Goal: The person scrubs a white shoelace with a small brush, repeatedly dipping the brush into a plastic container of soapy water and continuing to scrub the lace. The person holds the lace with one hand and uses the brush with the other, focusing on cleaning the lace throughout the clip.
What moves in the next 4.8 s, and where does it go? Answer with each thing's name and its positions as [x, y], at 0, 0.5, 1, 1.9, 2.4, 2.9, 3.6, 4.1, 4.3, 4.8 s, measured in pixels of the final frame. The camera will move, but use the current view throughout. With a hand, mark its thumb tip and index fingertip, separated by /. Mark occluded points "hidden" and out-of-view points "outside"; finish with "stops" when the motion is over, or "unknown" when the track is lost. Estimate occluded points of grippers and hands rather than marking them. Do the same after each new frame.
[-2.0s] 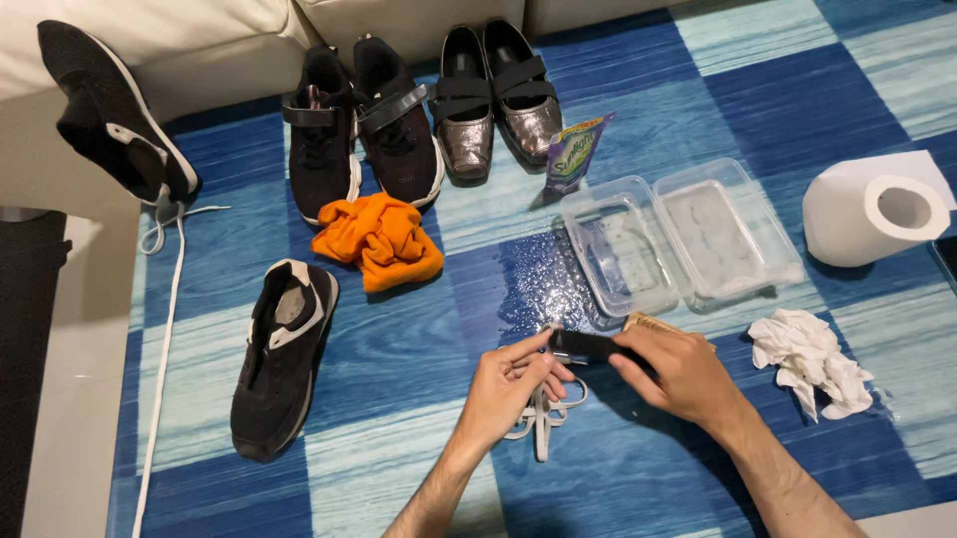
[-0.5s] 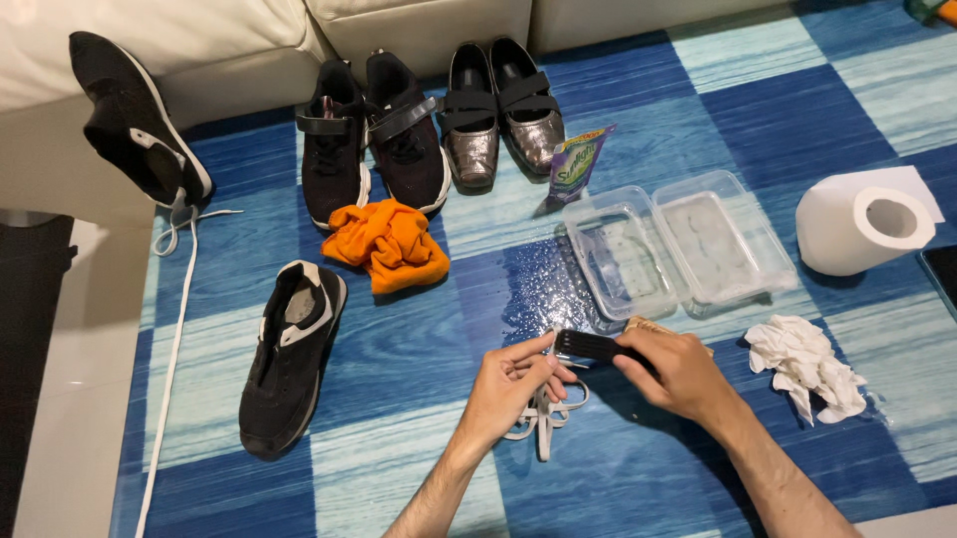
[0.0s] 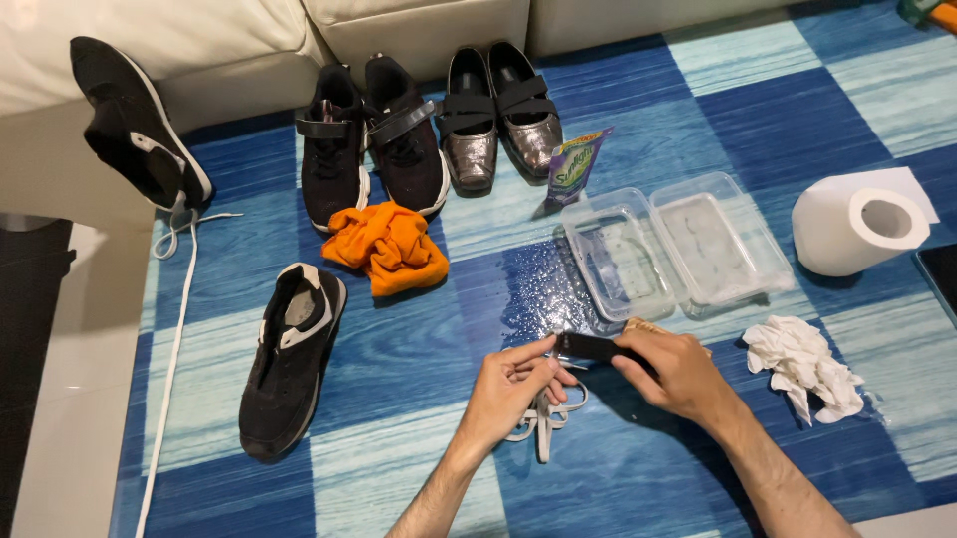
small black brush: [598, 348] [595, 350] [593, 349] [603, 336] [601, 334] [602, 328] [615, 324] [595, 347] [601, 336] [602, 334]
left hand: [556, 361]/[560, 331] [558, 363]/[575, 341] [560, 366]/[577, 342] [561, 364]/[568, 342] [561, 366]/[567, 343] [565, 367]/[573, 344] [545, 347]/[558, 346] [554, 358]/[557, 330] stops
right hand: [617, 361]/[617, 346] [616, 362]/[616, 348] [614, 362]/[613, 349] [622, 350]/[624, 339] [621, 349]/[621, 336] [623, 344]/[623, 333] [635, 341]/[634, 330] [617, 361]/[618, 349] [625, 349]/[624, 342] [623, 348]/[626, 341]

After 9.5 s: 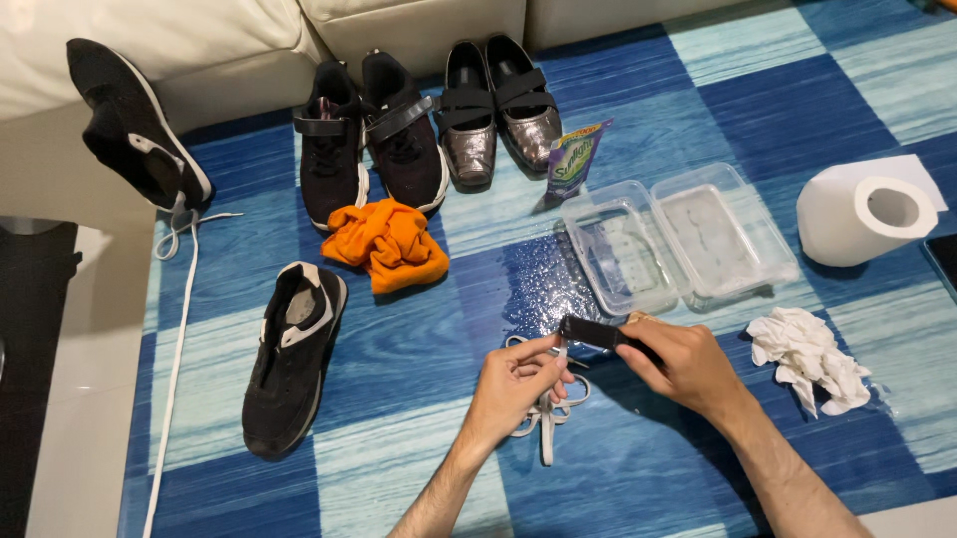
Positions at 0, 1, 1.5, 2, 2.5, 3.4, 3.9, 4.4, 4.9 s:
left hand: [564, 361]/[563, 334] [558, 363]/[570, 340] [545, 344]/[560, 329] [545, 341]/[553, 327] [558, 363]/[556, 332] stops

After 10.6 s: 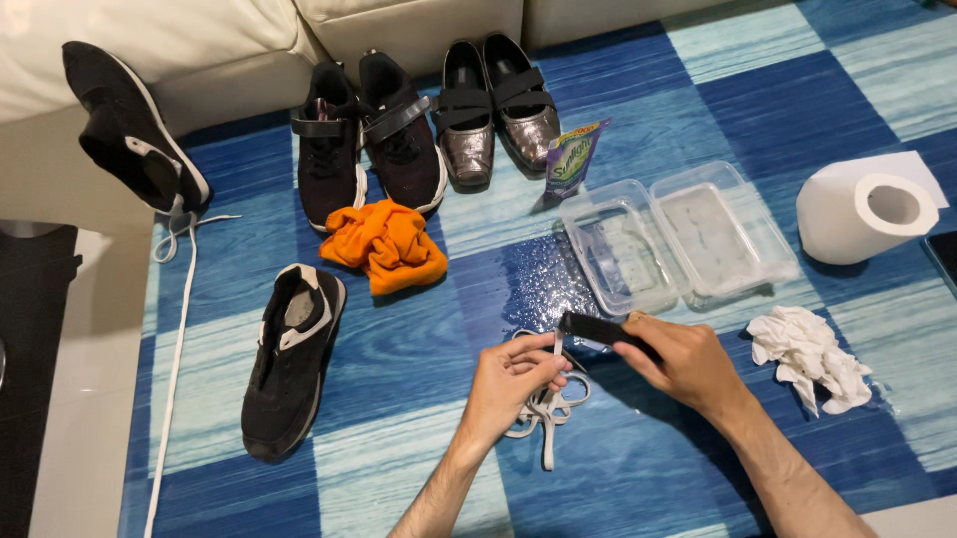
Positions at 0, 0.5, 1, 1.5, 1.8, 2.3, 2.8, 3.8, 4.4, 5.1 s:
small black brush: [601, 330] [604, 330] [602, 337] [599, 343] [592, 343] [594, 328] [641, 307] [754, 253] [761, 244] [761, 250]
white shoelace: [547, 407] [548, 405] [549, 405] [551, 405] [553, 404] [554, 403] [552, 399] [541, 388] [521, 376] [541, 384]
left hand: [564, 364]/[557, 338] [562, 366]/[556, 333] [562, 361]/[557, 326] [559, 360]/[554, 326] [567, 366]/[555, 325] [565, 365]/[561, 333] [553, 347]/[560, 321] [532, 346]/[537, 322] [493, 345]/[501, 330] [522, 348]/[524, 330]
right hand: [618, 348]/[623, 332] [621, 348]/[625, 332] [622, 349]/[627, 340] [618, 354]/[624, 343] [609, 356]/[619, 345] [612, 342]/[619, 333] [666, 322]/[661, 321] [755, 261]/[765, 255] [759, 253]/[766, 258] [757, 256]/[766, 268]

